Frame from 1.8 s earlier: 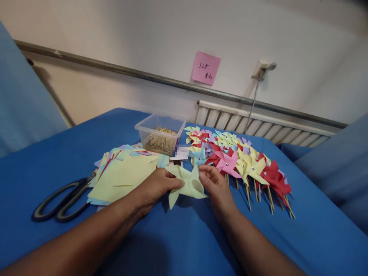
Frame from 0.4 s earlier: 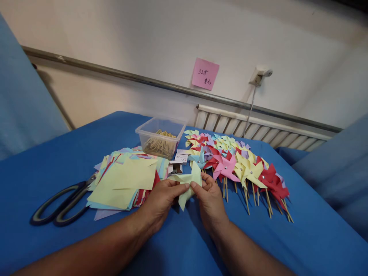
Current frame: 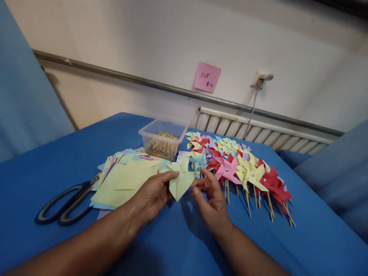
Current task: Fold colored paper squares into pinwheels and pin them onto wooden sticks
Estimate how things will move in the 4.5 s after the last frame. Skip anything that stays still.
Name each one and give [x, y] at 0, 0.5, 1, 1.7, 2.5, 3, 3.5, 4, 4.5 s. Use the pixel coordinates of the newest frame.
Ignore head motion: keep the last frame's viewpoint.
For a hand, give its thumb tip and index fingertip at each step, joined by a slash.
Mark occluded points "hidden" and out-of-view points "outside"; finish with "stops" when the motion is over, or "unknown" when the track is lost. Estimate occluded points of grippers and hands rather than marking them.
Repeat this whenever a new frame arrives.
pale green paper pinwheel: [181, 177] [184, 180] [188, 182] [188, 182] [188, 182] [191, 188] [174, 164] [165, 159] [162, 158]
small white thumbtack box: [181, 159] [181, 159] [181, 159] [181, 159] [181, 159] [181, 159] [181, 159] [181, 159] [174, 171]
left hand: [182, 174]/[182, 174] [186, 178]/[186, 182] [191, 183]/[190, 184] [191, 184]/[188, 189] [190, 184]/[187, 188] [193, 189]/[188, 189] [176, 165]/[172, 171] [167, 159]/[164, 163] [165, 158]/[163, 160]
right hand: [196, 189]/[200, 170] [188, 195]/[185, 193] [194, 187]/[196, 192] [193, 188]/[195, 193] [195, 186]/[200, 180] [191, 187]/[196, 179] [195, 182]/[196, 180] [187, 190]/[181, 188] [181, 170]/[184, 166]

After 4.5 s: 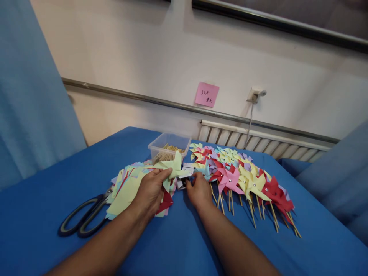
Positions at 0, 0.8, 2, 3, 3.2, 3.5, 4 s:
right hand: [188, 181]/[191, 177] [190, 186]/[192, 184] [191, 186]/[191, 186] stops

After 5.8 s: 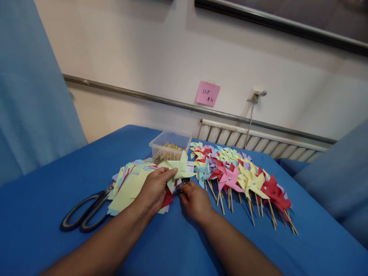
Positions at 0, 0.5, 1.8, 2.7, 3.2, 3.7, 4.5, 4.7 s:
pale green paper pinwheel: [178, 169] [178, 169] [180, 171] [182, 174] [194, 185] [195, 187] stops
silver thumbtack: hidden [186, 193] hidden hidden [203, 187] [198, 189] stops
left hand: [181, 169]/[178, 172] [181, 170]/[178, 171] [182, 171]/[179, 173] [183, 174]/[180, 178] [193, 185]/[186, 192] [197, 188]/[188, 197] [197, 190]/[192, 196] [196, 190]/[193, 196]
right hand: [182, 195]/[177, 191] [188, 194]/[185, 193] [191, 193]/[188, 194] [193, 196]/[190, 198] [205, 189]/[203, 187] [202, 192]/[198, 192] stops

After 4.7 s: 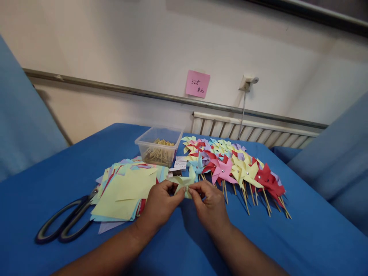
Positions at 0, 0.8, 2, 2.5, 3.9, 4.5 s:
right hand: [193, 190]/[189, 191] [192, 190]/[189, 193] [192, 189]/[191, 193] [188, 188]/[191, 178] [187, 188]/[188, 182] [198, 188]/[193, 187]

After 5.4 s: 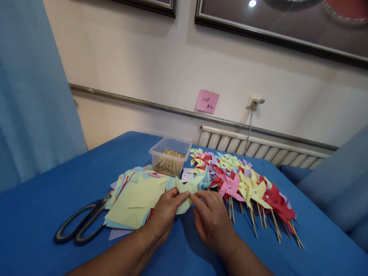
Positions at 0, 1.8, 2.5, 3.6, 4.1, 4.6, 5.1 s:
pale green paper pinwheel: [189, 191] [138, 159] [184, 184] [200, 195] stops
wooden stick: hidden hidden [196, 209] [209, 230] [205, 230] stops
left hand: [191, 190]/[194, 189] [146, 161]/[145, 162] [184, 185]/[181, 190] [198, 199]/[196, 205] [197, 200]/[196, 207] [197, 201]/[195, 208] [197, 200]/[194, 210]

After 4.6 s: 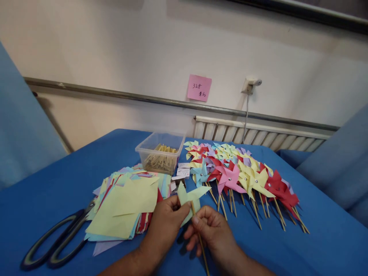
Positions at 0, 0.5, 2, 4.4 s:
pale green paper pinwheel: [190, 199] [191, 200] [193, 201] [286, 183]
wooden stick: [201, 240] [201, 238] [200, 239] [294, 216]
silver thumbtack: hidden hidden [191, 201] [286, 183]
left hand: [192, 201]/[191, 210] [192, 201]/[190, 213] [193, 200]/[190, 201] [192, 213]/[193, 214]
right hand: [192, 215]/[194, 225] [192, 213]/[195, 223] [192, 212]/[187, 222] [218, 197]/[214, 202]

